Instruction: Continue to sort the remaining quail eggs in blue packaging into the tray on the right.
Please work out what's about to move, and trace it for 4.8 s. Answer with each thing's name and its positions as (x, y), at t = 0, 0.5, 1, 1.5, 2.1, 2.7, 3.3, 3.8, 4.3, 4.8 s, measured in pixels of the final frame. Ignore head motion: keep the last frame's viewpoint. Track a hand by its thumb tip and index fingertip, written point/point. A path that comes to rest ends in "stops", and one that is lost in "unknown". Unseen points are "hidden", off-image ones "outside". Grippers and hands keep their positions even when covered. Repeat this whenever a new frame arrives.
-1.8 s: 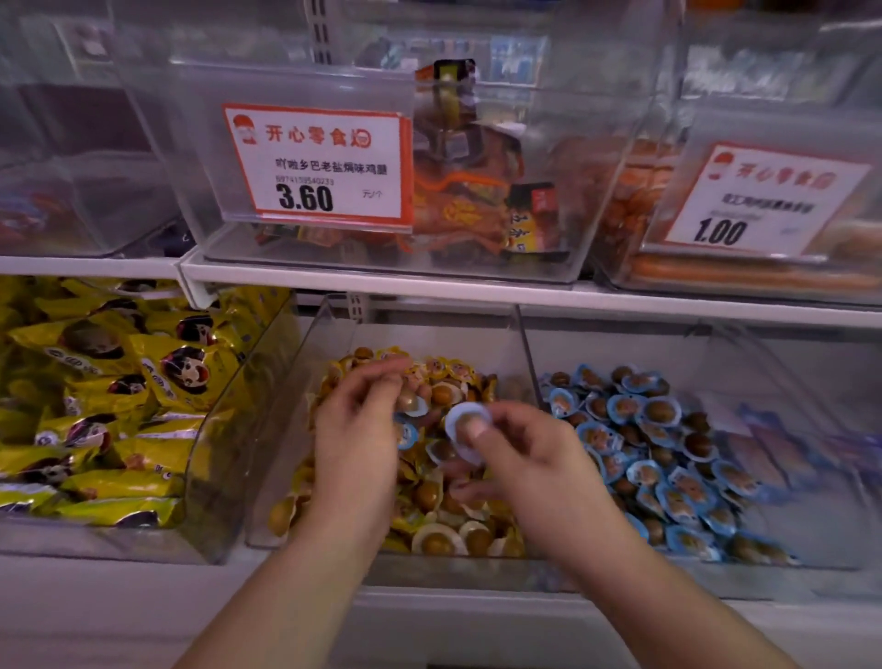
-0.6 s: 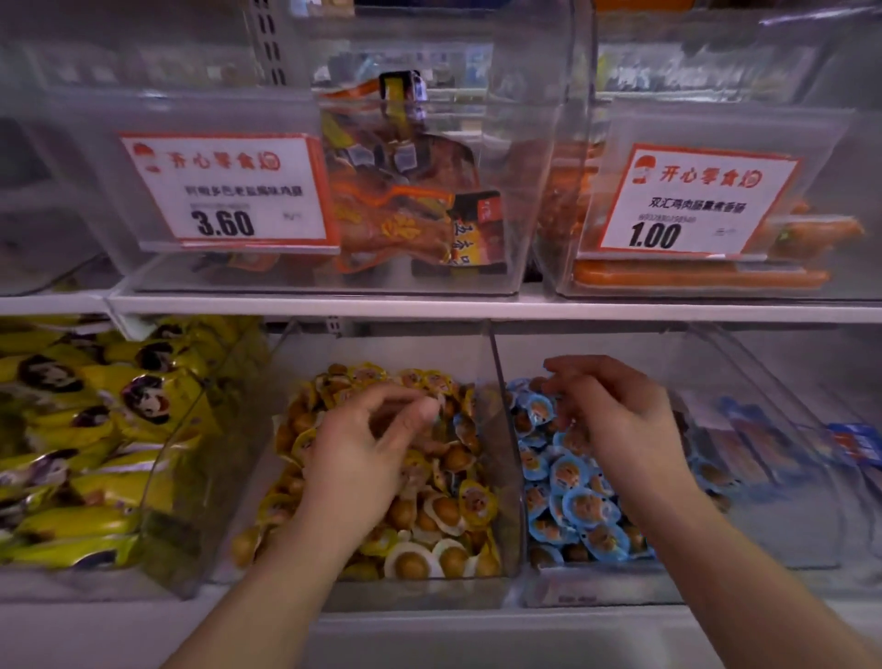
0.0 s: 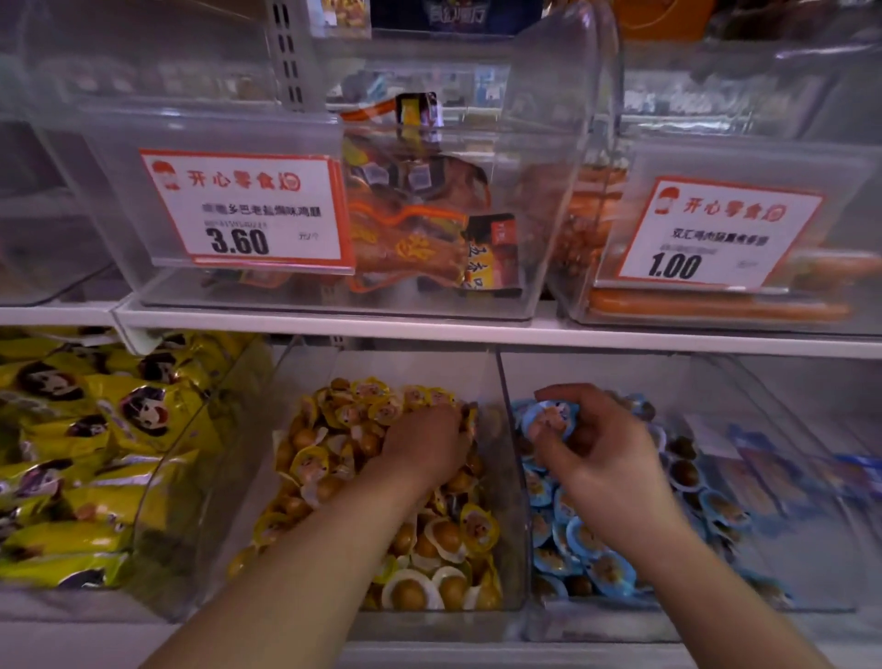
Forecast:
quail egg in blue packaging: (549, 419) (561, 426) (546, 424) (542, 426) (554, 421) (695, 444) hidden hidden hidden hidden
pair of quail eggs in blue packaging: hidden hidden hidden hidden (461, 385) (652, 426) hidden hidden hidden hidden
left hand: (468, 426)/(459, 434) (462, 428)/(456, 424) (471, 424)/(476, 407) (477, 466)/(470, 435) (482, 392)/(481, 382) (571, 427)/(583, 377) (469, 535)/(453, 491) (467, 503)/(472, 489) (450, 496)/(462, 491) (482, 413)/(485, 387)
right hand: (533, 423)/(537, 401) (543, 429)/(547, 408) (529, 434)/(532, 415) (525, 435)/(529, 412) (549, 412)/(543, 404) (690, 395)/(646, 399) (483, 491)/(476, 426) (494, 493)/(475, 427) (496, 495)/(477, 425) (497, 437)/(487, 410)

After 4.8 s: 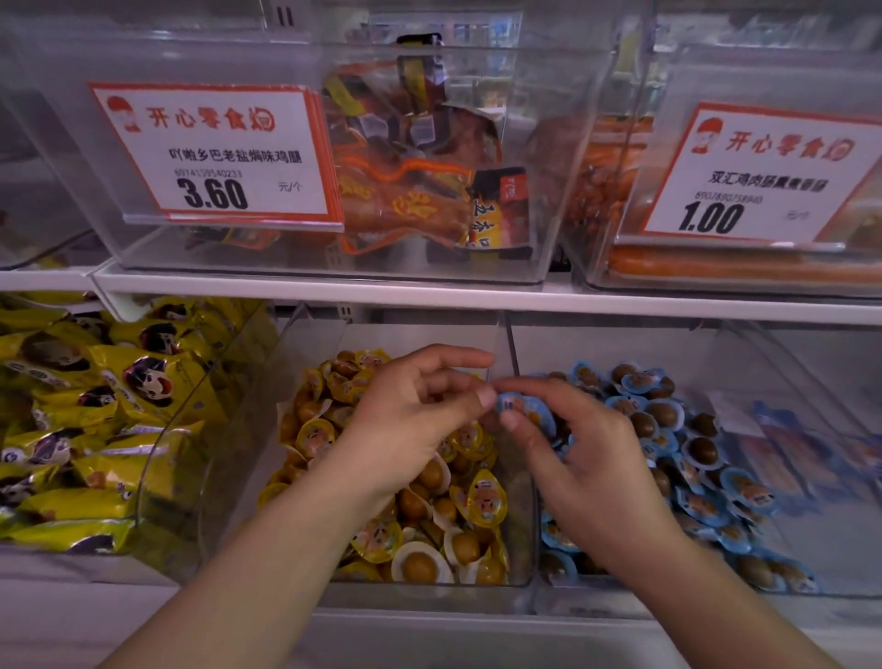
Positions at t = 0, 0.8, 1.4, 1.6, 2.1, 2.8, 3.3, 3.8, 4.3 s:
quail egg in blue packaging: (526, 414) (546, 391) (532, 389) (534, 395) (532, 388) (552, 379) (601, 448) hidden hidden
quail egg in blue packaging: (463, 383) (463, 383) (463, 383) (463, 383) (477, 376) (473, 352) hidden hidden hidden
left hand: (490, 386)/(493, 359) (452, 383)/(464, 377) (438, 400)/(425, 380) (465, 396)/(448, 384) (475, 387)/(465, 383) (470, 334)/(472, 334) (628, 456)/(607, 379) (280, 464)/(309, 445) (258, 434)/(266, 377)
right hand: (504, 411)/(494, 383) (528, 381)/(517, 375) (516, 382)/(502, 374) (517, 388)/(504, 378) (515, 381)/(506, 374) (538, 367)/(526, 364) (591, 411)/(561, 400) (664, 402)/(634, 392) (415, 381)/(428, 386)

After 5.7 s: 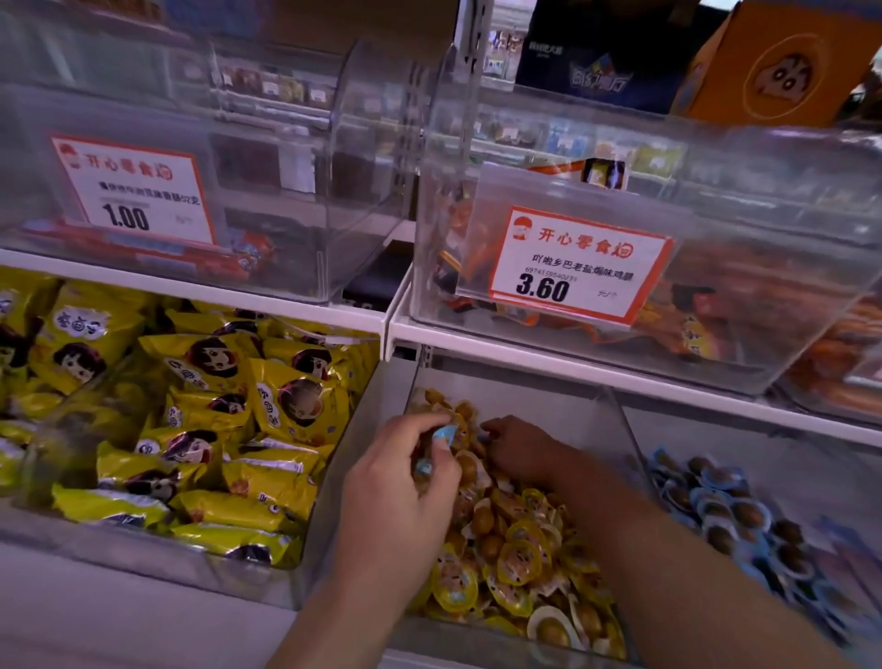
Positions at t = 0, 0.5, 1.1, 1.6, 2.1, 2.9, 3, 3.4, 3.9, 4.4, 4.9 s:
quail egg in blue packaging: (438, 446) (436, 449) (632, 502) hidden hidden hidden hidden hidden hidden hidden hidden
handful of quail eggs in blue packaging: hidden hidden hidden hidden hidden (441, 500) (441, 500) hidden hidden hidden (516, 503)
left hand: (442, 443)/(452, 419) (445, 442)/(454, 414) (655, 555)/(612, 434) (439, 473)/(443, 415) (395, 476)/(421, 421) (403, 465)/(414, 420) (406, 464)/(417, 420) (395, 472)/(415, 420) (399, 475)/(421, 424) (407, 449)/(425, 409) (503, 453)/(534, 465)
right hand: (487, 448)/(482, 446) (481, 464)/(473, 452) (621, 487)/(602, 466) (677, 460)/(662, 413) (421, 486)/(430, 435) (462, 506)/(469, 494) (492, 485)/(500, 477) (404, 511)/(405, 479) (404, 517)/(421, 464) (438, 423)/(442, 413) (544, 463)/(517, 450)

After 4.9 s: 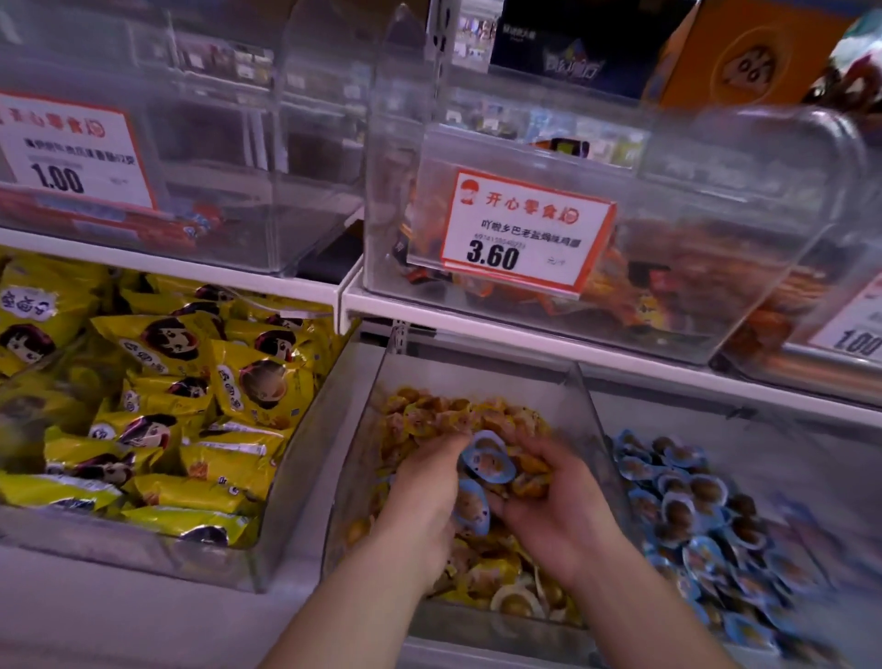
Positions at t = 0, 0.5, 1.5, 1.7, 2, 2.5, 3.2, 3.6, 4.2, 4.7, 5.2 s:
handful of quail eggs in blue packaging: (478, 480) (479, 491) (460, 430) (432, 445) (354, 442) (288, 453) (310, 447) (414, 469) (370, 464) stops
quail egg in blue packaging: hidden hidden hidden hidden hidden hidden hidden (416, 420) (386, 387) (379, 384) (379, 383)
left hand: (468, 433)/(497, 444) (455, 437)/(472, 457) (444, 417)/(447, 413) (456, 420)/(451, 432) (361, 367)/(379, 396) (278, 370)/(303, 397) (318, 371)/(336, 397) (439, 413)/(437, 422) (379, 382)/(397, 394) (375, 380)/(393, 393) (376, 376)/(394, 392)
right hand: (508, 442)/(483, 430) (480, 487)/(478, 443) (453, 446)/(462, 403) (432, 472)/(434, 432) (485, 401)/(468, 397) (415, 480)/(413, 463) (419, 440)/(429, 439) (428, 413)/(436, 410) (455, 469)/(470, 435) (444, 480)/(469, 457) (419, 450)/(429, 453)

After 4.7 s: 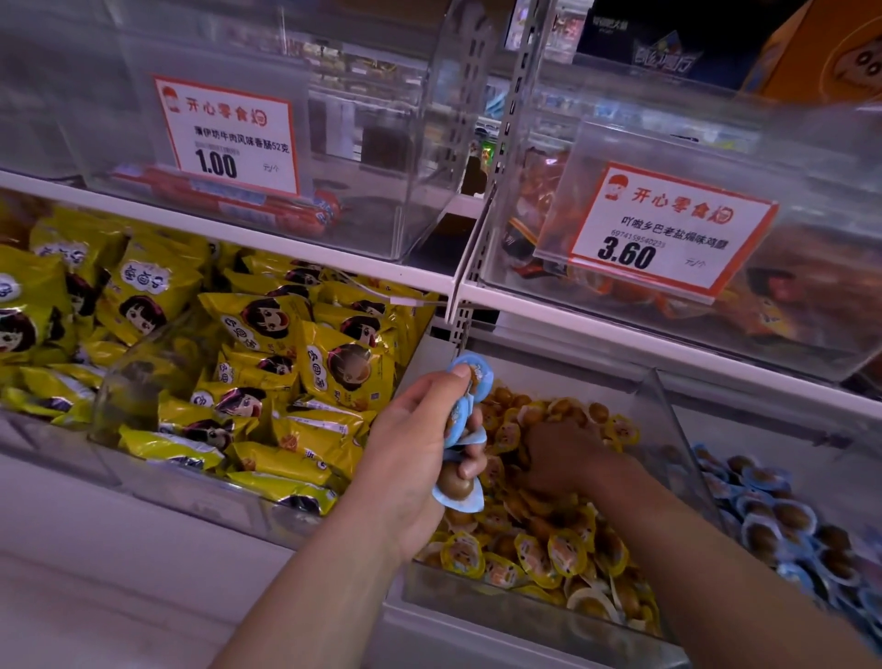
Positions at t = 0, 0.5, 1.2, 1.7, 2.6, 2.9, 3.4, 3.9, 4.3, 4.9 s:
handful of quail eggs in blue packaging: (459, 450) (460, 449) (509, 451) (506, 454) (508, 460) (540, 461) (800, 476) hidden hidden hidden
quail egg in blue packaging: (471, 375) (472, 374) (508, 419) (508, 413) (509, 416) (543, 395) hidden hidden hidden hidden
left hand: (469, 370)/(483, 385) (470, 366)/(484, 384) (513, 408)/(517, 421) (513, 404)/(521, 416) (514, 407)/(521, 417) (530, 384)/(560, 410) (863, 469)/(854, 447) (854, 542)/(871, 524) (606, 425)/(633, 416) (446, 490)/(439, 438)
right hand: (508, 476)/(532, 456) (491, 444)/(503, 448) (591, 454)/(580, 449) (562, 456)/(552, 442) (527, 530)/(527, 495) (606, 433)/(590, 431) (814, 470)/(742, 450) outside/(874, 553) (833, 505)/(803, 485) (438, 568)/(425, 485)

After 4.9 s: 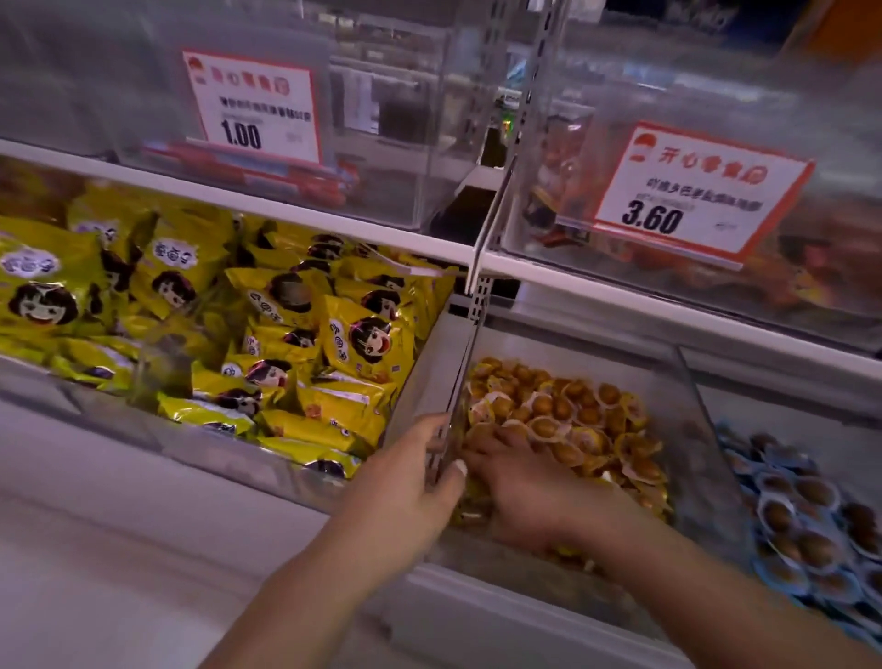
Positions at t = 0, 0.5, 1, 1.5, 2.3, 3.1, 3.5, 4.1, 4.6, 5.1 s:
quail egg in blue packaging: hidden hidden hidden hidden (506, 443) (430, 444) (414, 454) (415, 458) (423, 461) (589, 442)
quail egg in blue packaging: hidden hidden hidden hidden hidden hidden hidden hidden (470, 473) (606, 483)
left hand: (465, 457)/(458, 408) (460, 453)/(458, 408) (458, 451)/(457, 408) (459, 450)/(457, 409) (459, 440)/(463, 395) (431, 393)/(457, 386) (415, 420)/(442, 395) (412, 417)/(442, 396) (420, 419)/(448, 399) (580, 415)/(606, 388)
right hand: (456, 531)/(444, 455) (489, 455)/(482, 430) (525, 457)/(508, 432) (492, 533)/(458, 446) (484, 475)/(480, 429) (500, 415)/(474, 383) (475, 491)/(455, 442) (455, 494)/(462, 460) (452, 481)/(462, 476) (606, 437)/(561, 430)

